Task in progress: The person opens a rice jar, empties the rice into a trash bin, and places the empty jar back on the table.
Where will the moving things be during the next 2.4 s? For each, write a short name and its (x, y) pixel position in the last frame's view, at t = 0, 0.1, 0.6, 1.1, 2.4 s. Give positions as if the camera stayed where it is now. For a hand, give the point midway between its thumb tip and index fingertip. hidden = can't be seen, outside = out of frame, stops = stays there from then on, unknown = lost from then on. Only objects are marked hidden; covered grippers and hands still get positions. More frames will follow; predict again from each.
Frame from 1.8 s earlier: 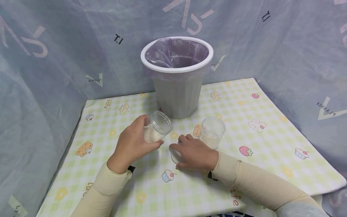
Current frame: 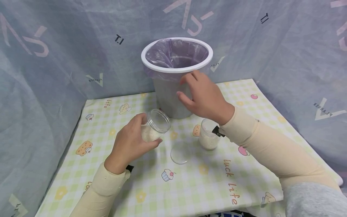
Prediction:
open clear plastic rice jar: (155, 125) (154, 125) (156, 125) (155, 125) (148, 109)
left hand: (154, 130) (154, 130) (155, 129) (154, 129) (147, 114)
right hand: (181, 89) (182, 86) (188, 72) (193, 53) (194, 57)

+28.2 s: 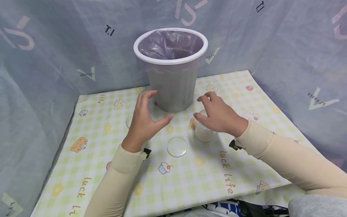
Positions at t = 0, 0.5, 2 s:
lidded clear plastic rice jar: (205, 127) (204, 127) (192, 121)
left hand: (164, 103) (165, 104) (186, 118)
right hand: (198, 107) (198, 117) (189, 108)

